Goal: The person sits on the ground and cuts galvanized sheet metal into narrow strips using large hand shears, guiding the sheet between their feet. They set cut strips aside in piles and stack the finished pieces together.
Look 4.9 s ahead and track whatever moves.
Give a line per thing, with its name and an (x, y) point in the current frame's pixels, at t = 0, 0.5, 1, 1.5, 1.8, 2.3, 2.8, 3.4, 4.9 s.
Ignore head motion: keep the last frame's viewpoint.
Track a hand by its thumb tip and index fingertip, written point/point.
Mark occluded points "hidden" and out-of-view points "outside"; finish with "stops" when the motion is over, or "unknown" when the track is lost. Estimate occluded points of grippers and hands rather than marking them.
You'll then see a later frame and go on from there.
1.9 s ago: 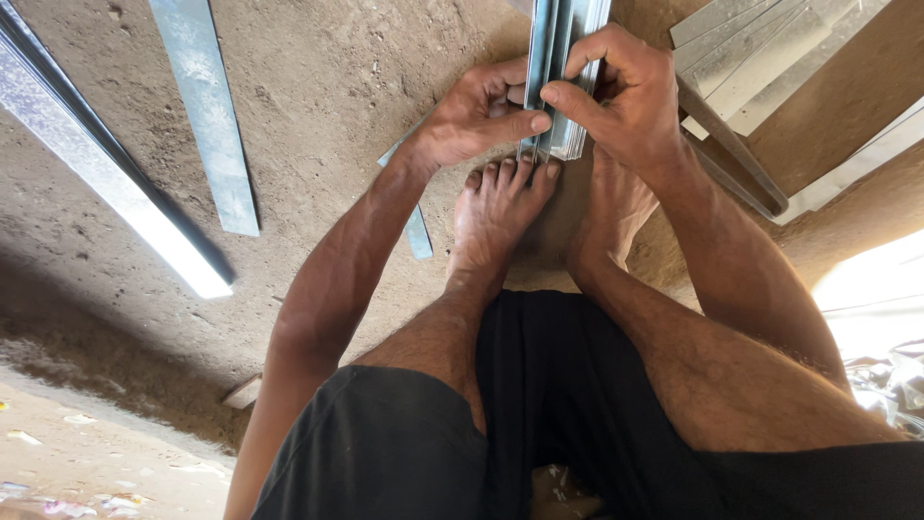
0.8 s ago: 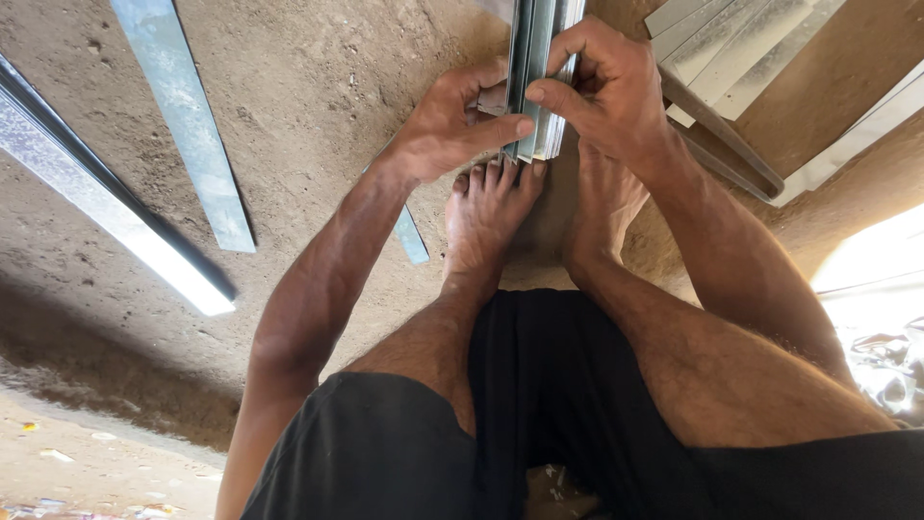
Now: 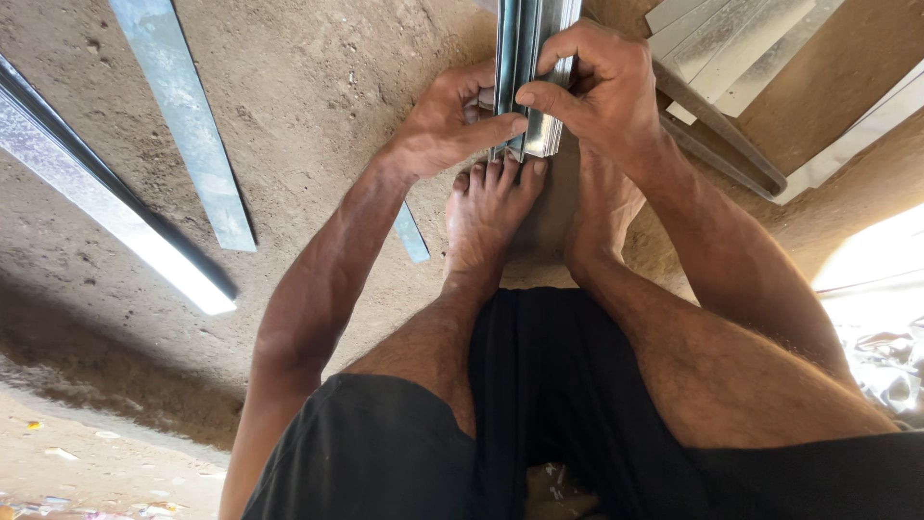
stack of short metal strips: (534, 72) (538, 67) (544, 71) (531, 49) (599, 72) outside (509, 126) (560, 110) outside
left hand: (522, 128)/(528, 99) (529, 128)/(538, 88) (531, 135)/(535, 66) (542, 128)/(538, 55) (558, 53)/outside outside (518, 191)/(522, 143) (546, 189)/(554, 111) (134, 41)/(78, 35)
right hand: (523, 92)/(547, 70) (541, 79)/(553, 29) (518, 86)/(540, 71) (520, 89)/outside (547, 95)/outside (569, 13)/outside (507, 185)/(498, 125) (546, 167)/(528, 103) (651, 290)/(634, 265)

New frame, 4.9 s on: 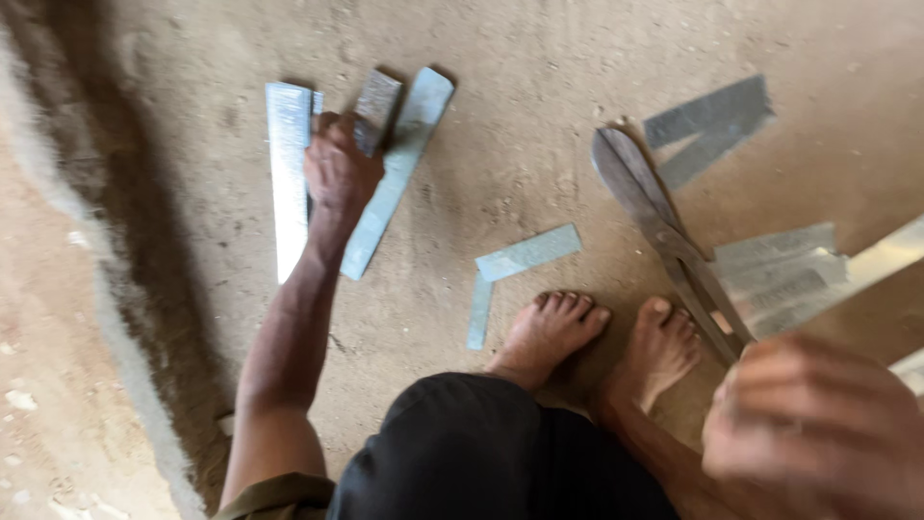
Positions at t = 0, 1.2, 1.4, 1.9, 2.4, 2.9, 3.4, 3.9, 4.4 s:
stack of short metal strips: (375, 110) (370, 132) stops
large iron hand shears: (667, 243) (667, 243) (667, 243) (667, 243) (674, 259) (589, 233) (605, 227) stops
short wide pale blue metal plate: (528, 251) (528, 251) (528, 251) (555, 245) (448, 210) (431, 229) stops
narrow grey-blue metal template strip: (479, 311) (479, 311) (479, 311) (479, 311) (479, 311) (478, 311) (489, 313) (456, 291) (439, 281)
loose bunch of short grey metal pieces: (777, 274) (777, 274) (777, 274) (777, 274) (777, 274) (777, 274) (786, 275) (780, 245) (754, 195)
left hand: (380, 139)/(353, 124) (508, 232)/(502, 199) (572, 309)/(575, 293) (553, 259)/(545, 226) (451, 216)/(436, 200) (573, 325)/(591, 308) (509, 321)/(508, 311) (470, 296)/(464, 286) (447, 280)/(441, 266)
right hand: (729, 450)/(727, 423) outside outside (661, 326)/(665, 325) (738, 402)/(776, 380) (671, 415)/(697, 398) (762, 312)/(841, 285) (734, 281)/(807, 258) (804, 291)/(858, 279)

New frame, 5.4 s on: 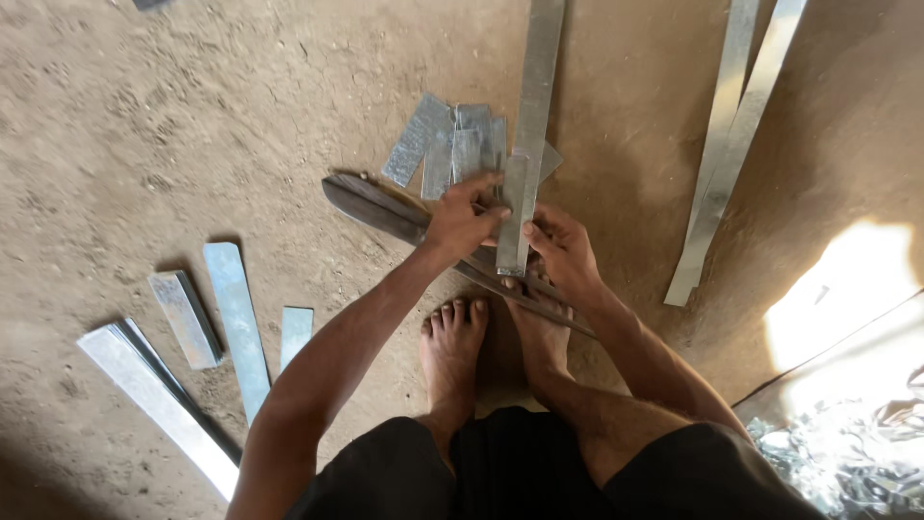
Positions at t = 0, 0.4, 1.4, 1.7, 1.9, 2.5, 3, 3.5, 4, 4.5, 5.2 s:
large iron hand shears: (422, 235) (422, 235) (422, 235) (480, 248) (475, 230) (527, 238) (495, 215) (487, 218) (476, 221) stops
narrow grey-blue metal template strip: (511, 214) (507, 213) (486, 239) (387, 219) (318, 225) (276, 218) (315, 233) (309, 237) (321, 195) (329, 202) (329, 200)
long galvanized metal strip: (537, 94) (534, 145) (538, 164) (463, 141) (401, 140) (336, 173) (391, 152) (386, 156) (384, 139) stops
left hand: (506, 211)/(506, 172) (523, 219)/(519, 176) (521, 242)/(518, 190) (414, 202)/(430, 167) (340, 210)/(355, 164) (349, 214)/(353, 188) (350, 220)/(350, 197) (350, 221)/(357, 183) (336, 168)/(324, 156) (349, 164)/(343, 159) (351, 165)/(354, 165)
right hand: (525, 224)/(517, 208) (521, 296)/(546, 240) (515, 293)/(525, 273) (543, 319)/(564, 277) (590, 334)/(609, 311) (655, 335)/(658, 333) (622, 337)/(619, 326) (599, 318)/(614, 321) (596, 335)/(598, 309) (595, 335)/(601, 315) (592, 322)/(606, 326)

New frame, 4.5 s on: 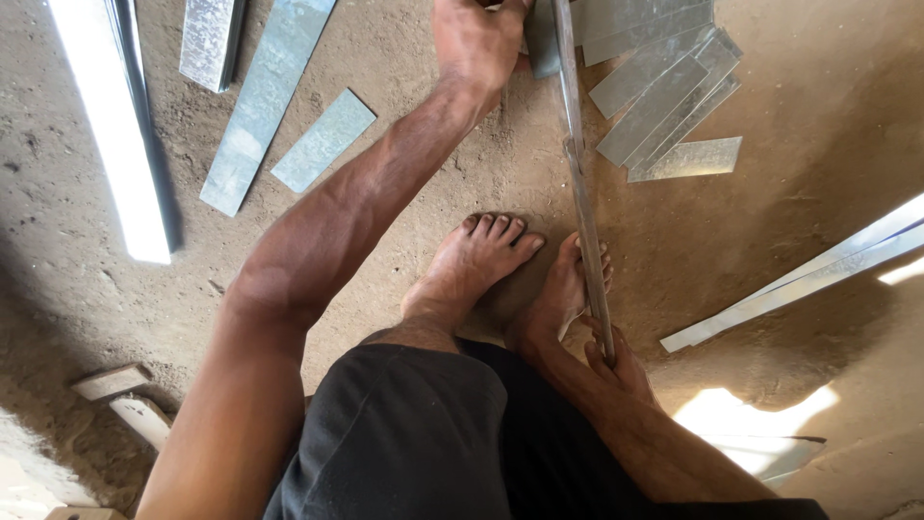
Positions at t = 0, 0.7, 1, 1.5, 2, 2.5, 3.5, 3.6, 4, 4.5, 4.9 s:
large iron hand shears: (576, 162) (572, 158) (572, 160) (558, 169) (544, 160) (568, 151) (549, 161) stops
narrow grey-blue metal template strip: (541, 36) (540, 33) (540, 62) (516, 72) (454, 82) (475, 58) (394, 53) (393, 56) (384, 11) (636, 192) (638, 212)
long galvanized metal strip: (632, 17) (632, 17) (632, 17) (632, 17) (632, 17) (632, 17) (632, 17) (632, 17) (661, 8) (737, 136) (718, 153)
short shiny spangled metal strip: hidden hidden hidden hidden hidden (493, 58) (418, 55) (419, 58) (392, 91) stops
left hand: outside outside (533, 74)/(509, 3) (513, 90)/(488, 23) (437, 76)/(448, 39) (452, 69)/(462, 50) (362, 69)/(372, 53) (358, 75)/(368, 61) (371, 1)/outside (627, 191)/(648, 160) (620, 215)/(648, 168)
right hand: (592, 337)/(602, 322) (585, 319)/(588, 328) (583, 335)/(585, 340) (586, 319)/(594, 330) (573, 319)/(602, 321) (591, 313)/(597, 302) (593, 281)/(607, 276) (612, 204)/(618, 188) (633, 35)/outside (612, 249)/(646, 217) (580, 272)/(618, 235)

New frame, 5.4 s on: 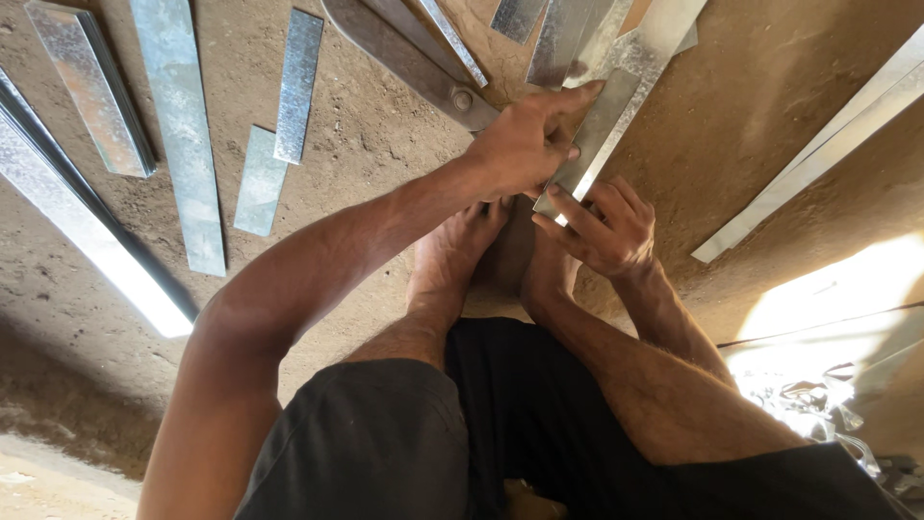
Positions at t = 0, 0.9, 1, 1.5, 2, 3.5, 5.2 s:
large iron hand shears: (466, 104) (526, 113) (532, 114) (525, 99) (529, 94) (512, 92) (470, 113)
narrow grey-blue metal template strip: (588, 143) outside (328, 0) (374, 36) (366, 34) outside (326, 44)
long galvanized metal strip: (661, 36) outside outside outside outside outside hidden
left hand: (569, 152)/(595, 81) outside outside (364, 37)/outside (345, 31)/outside outside (319, 92)/(293, 48)
right hand: (538, 215)/(554, 188) (607, 263)/(617, 261) (615, 265)/(620, 253) (613, 257)/(619, 228) (609, 241)/(620, 239) (590, 239)/(601, 244) unknown

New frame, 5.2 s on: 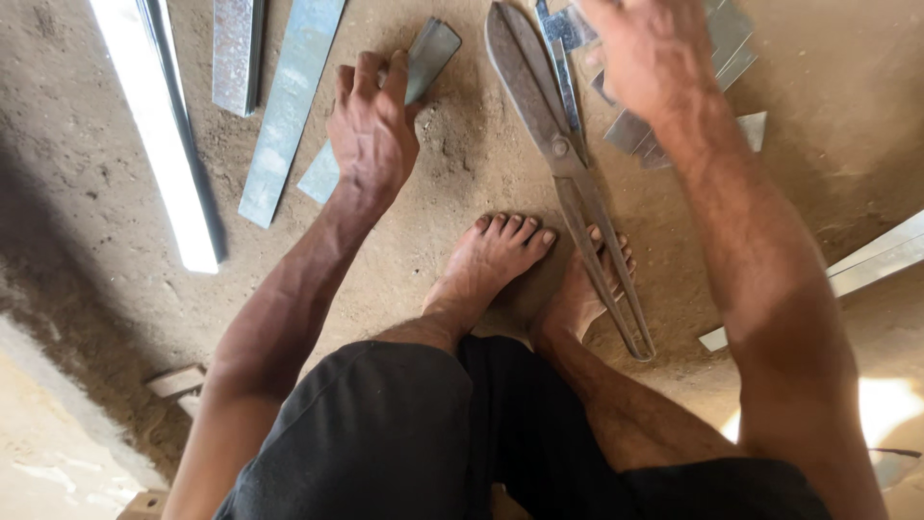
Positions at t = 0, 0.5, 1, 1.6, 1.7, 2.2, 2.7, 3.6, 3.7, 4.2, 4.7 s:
large iron hand shears: (566, 162) (566, 162) (566, 162) (566, 162) (551, 140) (587, 176) (588, 170) (591, 163) (590, 165) (589, 165) (585, 156)
narrow grey-blue metal template strip: (427, 61) (436, 67) (635, 193) (641, 202) (630, 191) (411, 39) (486, 84) (472, 54) (502, 39) (556, 62) (552, 57)
long galvanized metal strip: hidden (715, 90) (714, 113) (723, 135) (711, 128) (656, 92) (603, 58) (610, 35) stops
short shiny spangled metal strip: (423, 38) (391, 89) stops
short shiny spangled metal strip: hidden hidden hidden hidden hidden hidden hidden (489, 62) (520, 40) hidden hidden
left hand: (405, 98)/(399, 55) (416, 76)/(420, 65) (619, 192)/(646, 152) (622, 200)/(655, 152) (609, 168)/(649, 135) (431, 36)/(438, 20) (483, 83)/(521, 52) (468, 31)/(474, 22) (477, 13)/(479, 5) (528, 21)/(527, 13) (524, 19)/(520, 17)

